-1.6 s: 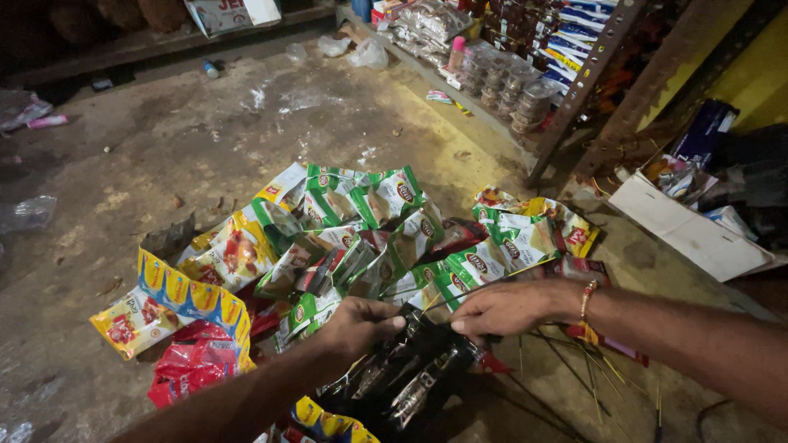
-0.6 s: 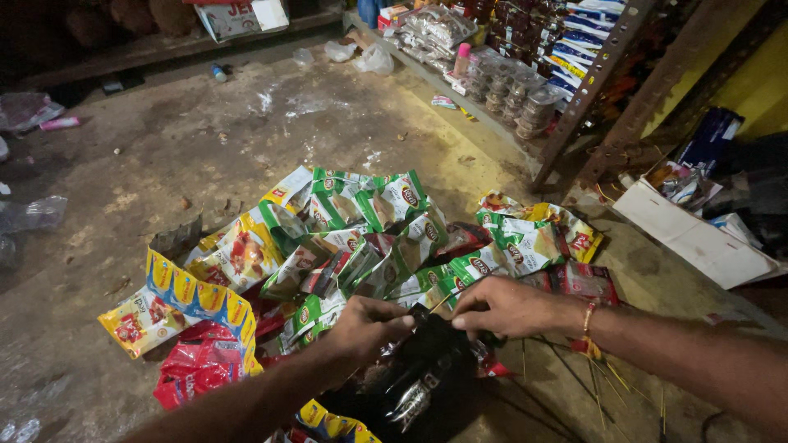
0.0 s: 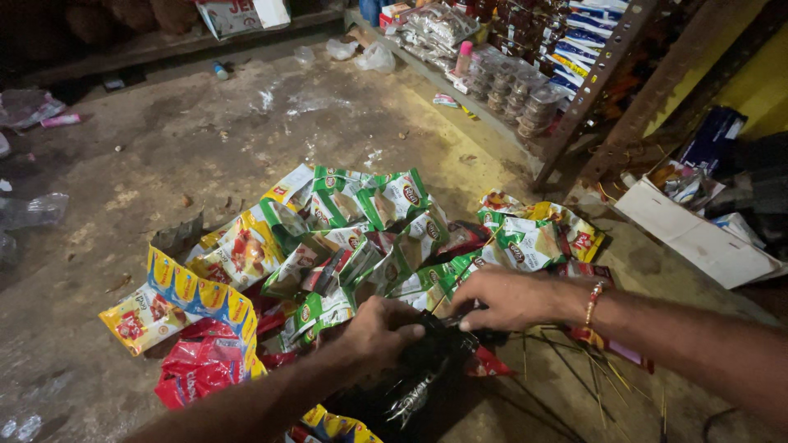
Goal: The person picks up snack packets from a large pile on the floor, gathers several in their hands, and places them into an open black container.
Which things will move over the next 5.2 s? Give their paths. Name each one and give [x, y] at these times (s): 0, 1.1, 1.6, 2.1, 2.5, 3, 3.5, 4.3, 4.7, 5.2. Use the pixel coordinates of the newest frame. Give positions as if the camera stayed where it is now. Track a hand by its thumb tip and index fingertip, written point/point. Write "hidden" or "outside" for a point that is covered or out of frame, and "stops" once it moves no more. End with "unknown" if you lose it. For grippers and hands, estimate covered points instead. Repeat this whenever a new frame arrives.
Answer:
black glossy incense packets: [406, 375] [401, 377] [403, 378] [403, 379] [405, 380] [403, 379] [400, 379] [401, 385] [402, 357] [409, 351]
single incense stick: hidden [469, 277] [473, 275] [470, 281] [459, 291] [449, 291] [437, 276] hidden hidden hidden
left hand: [419, 333]/[421, 328] [413, 330]/[412, 318] [413, 330]/[419, 323] [416, 331]/[421, 323] [422, 334]/[428, 324] [414, 319]/[416, 310] [420, 322]/[424, 310] [417, 317]/[416, 309] [420, 292]/[422, 293] [421, 280]/[423, 281]
right hand: [466, 329]/[452, 316] [484, 312]/[485, 313] [485, 308]/[491, 317] [484, 307]/[493, 317] [467, 311]/[476, 312] [467, 295]/[471, 269] [420, 289]/[436, 251] [443, 358]/[437, 287] [464, 327]/[476, 251] [462, 327]/[463, 265]

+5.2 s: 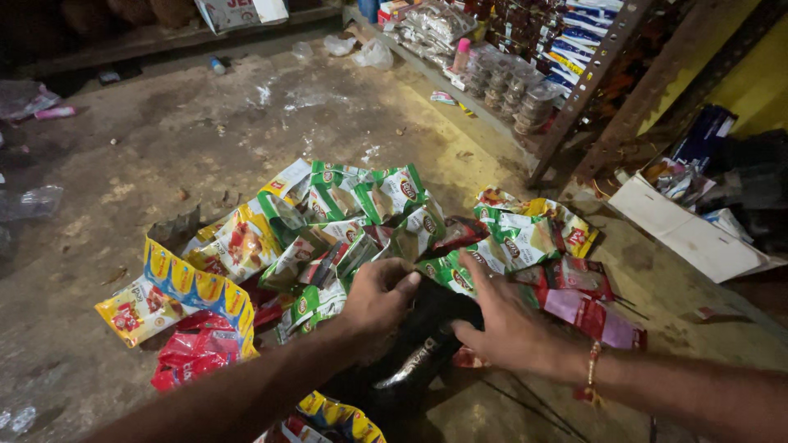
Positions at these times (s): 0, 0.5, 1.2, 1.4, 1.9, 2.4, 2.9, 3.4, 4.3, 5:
black glossy incense packets: [406, 348] [435, 269] [427, 262] [421, 258] [408, 265] [355, 262] [368, 282] [399, 301] [403, 321] [404, 318]
single incense stick: hidden hidden hidden hidden hidden hidden hidden [602, 298] [623, 267] [613, 264]
left hand: [419, 277]/[421, 279] [398, 236]/[383, 230] [370, 243]/[351, 195] [395, 250]/[369, 205] [433, 285]/[435, 290] [374, 276]/[375, 272] [410, 293]/[414, 279] [418, 312]/[427, 300] [443, 312]/[465, 310] [446, 319]/[467, 316]
right hand: [459, 324]/[461, 263] [496, 230]/[491, 246] [503, 268]/[501, 274] [494, 258]/[490, 264] [494, 276]/[476, 288] [416, 430]/[414, 416] [544, 272]/[539, 275] [611, 293]/[601, 288] [622, 258]/[622, 253] [614, 257]/[613, 252]

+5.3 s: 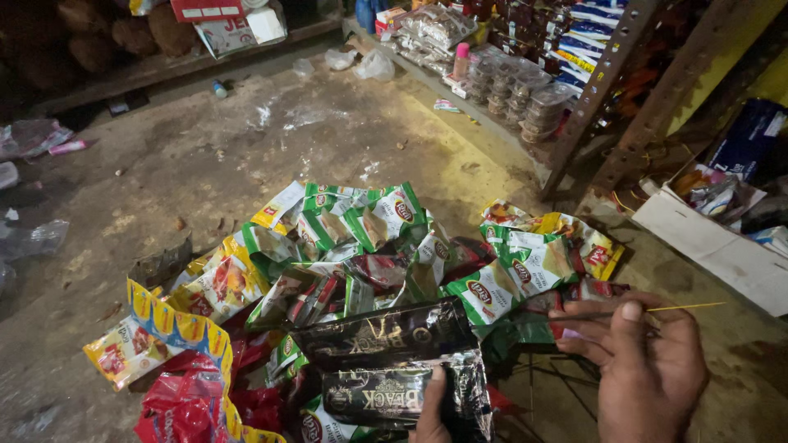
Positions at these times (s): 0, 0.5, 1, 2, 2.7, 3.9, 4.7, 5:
black glossy incense packets: [394, 365] [389, 370] [389, 373] [393, 377] [423, 410] [448, 403] [455, 404] [456, 403]
red and pink sachet strip: [566, 332] [566, 332] [566, 332] [566, 332] [566, 332] [597, 335] [595, 308] [627, 298]
single incense stick: [634, 311] [630, 312] [629, 311] [592, 312] [508, 328] hidden hidden hidden
left hand: [444, 369]/[470, 363] [447, 373]/[472, 366] [433, 378]/[449, 367] [438, 377]/[449, 369] [479, 391]/[496, 383] [425, 375]/[413, 351] [431, 387]/[419, 365] [433, 384]/[419, 368]
right hand: [631, 301]/[621, 297] [628, 304]/[622, 295] [627, 303]/[621, 294] [583, 311]/[579, 300] [485, 340]/[471, 334] [595, 353]/[625, 324] [583, 321]/[596, 329] [560, 359]/[595, 311]

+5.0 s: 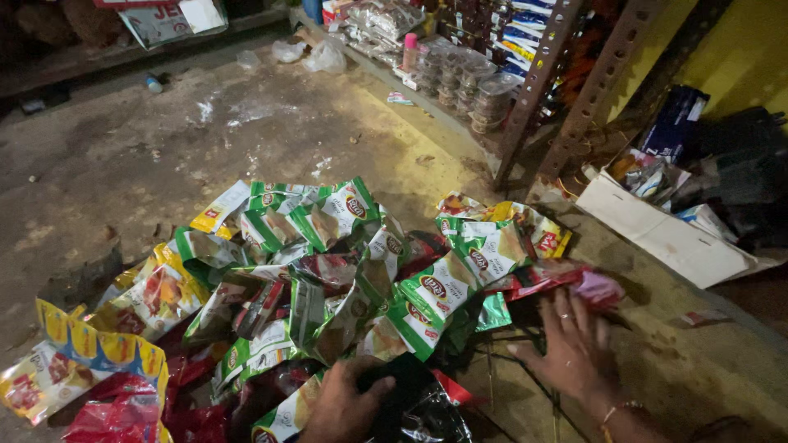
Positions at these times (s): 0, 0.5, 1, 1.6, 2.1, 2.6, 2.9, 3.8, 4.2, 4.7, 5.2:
black glossy incense packets: [409, 404] [406, 410] [402, 432] [390, 442] outside stops
red and pink sachet strip: [573, 283] [572, 322] [567, 340] stops
bunch of incense sticks: [536, 375] [522, 380] [509, 421] [523, 429] [496, 412] [504, 421] [483, 419] [387, 389] stops
left hand: [389, 384]/[376, 369] [389, 385]/[383, 372] [390, 393]/[385, 377] [386, 391]/[381, 367] [489, 404]/[474, 360] [513, 442]/[506, 386] outside/[484, 390] [395, 362]/[406, 358] [400, 370]/[412, 367] [397, 369]/[408, 366] [395, 366]/[408, 363]
right hand: [515, 347]/[547, 296] [504, 362]/[522, 322] [524, 438]/[530, 398] [546, 439]/[548, 405] [499, 386]/[485, 367] [510, 387]/[483, 372] [488, 399]/[477, 376] [469, 430]/[487, 414] outside/[497, 438] outside [572, 384]/[576, 377]

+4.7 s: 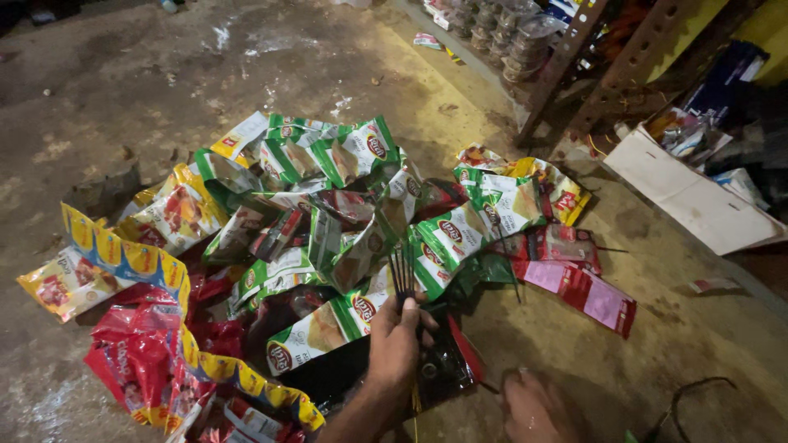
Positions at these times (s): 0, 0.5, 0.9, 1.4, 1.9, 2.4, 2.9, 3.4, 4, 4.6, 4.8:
bunch of incense sticks: [406, 308] [408, 304] [441, 312] [416, 312] [459, 305] [399, 304] [409, 317] [405, 325] [400, 313] [426, 314] [425, 330]
left hand: [412, 300]/[423, 299] [411, 296]/[424, 295] [443, 308]/[455, 307] [408, 296]/[420, 297] [465, 305]/[472, 302] [402, 298]/[414, 304] [412, 306]/[426, 315] [408, 310]/[421, 315] [402, 300]/[415, 314] [447, 315]/[445, 304] [406, 303]/[434, 303]
right hand: [508, 402]/[510, 393] [577, 331]/[582, 326] [472, 335]/[469, 331] [480, 353]/[477, 345] [501, 259]/[470, 262] [480, 371]/[488, 317] [497, 379]/[502, 364] [503, 399]/[505, 395] [549, 378]/[558, 373] [529, 363]/[537, 345] [489, 394]/[483, 395]

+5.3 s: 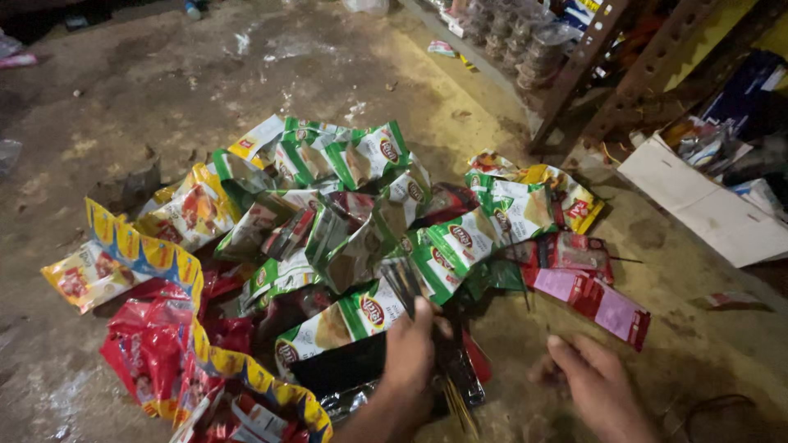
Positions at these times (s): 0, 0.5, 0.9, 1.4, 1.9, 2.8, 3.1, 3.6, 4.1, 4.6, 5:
bunch of incense sticks: [422, 320] [422, 324] [432, 315] [422, 315] [437, 311] [423, 327] [437, 317] [468, 314] [485, 346] [483, 350] [481, 353]
left hand: [422, 299]/[440, 316] [424, 325]/[447, 333] [445, 313]/[456, 316] [431, 309]/[438, 315] [446, 311]/[455, 316] [440, 322]/[449, 334] [451, 308]/[460, 313] [487, 310]/[485, 314] [505, 362]/[500, 337] [503, 365]/[504, 341] [499, 365]/[500, 343]
right hand: [553, 341]/[540, 353] [502, 294]/[524, 283] [514, 322]/[519, 324] [472, 392]/[470, 383] [495, 385]/[497, 381] [526, 347]/[530, 345] [572, 347]/[571, 343] [584, 388]/[593, 381] [627, 407]/[629, 406] [625, 407]/[631, 403] [592, 382]/[594, 344]

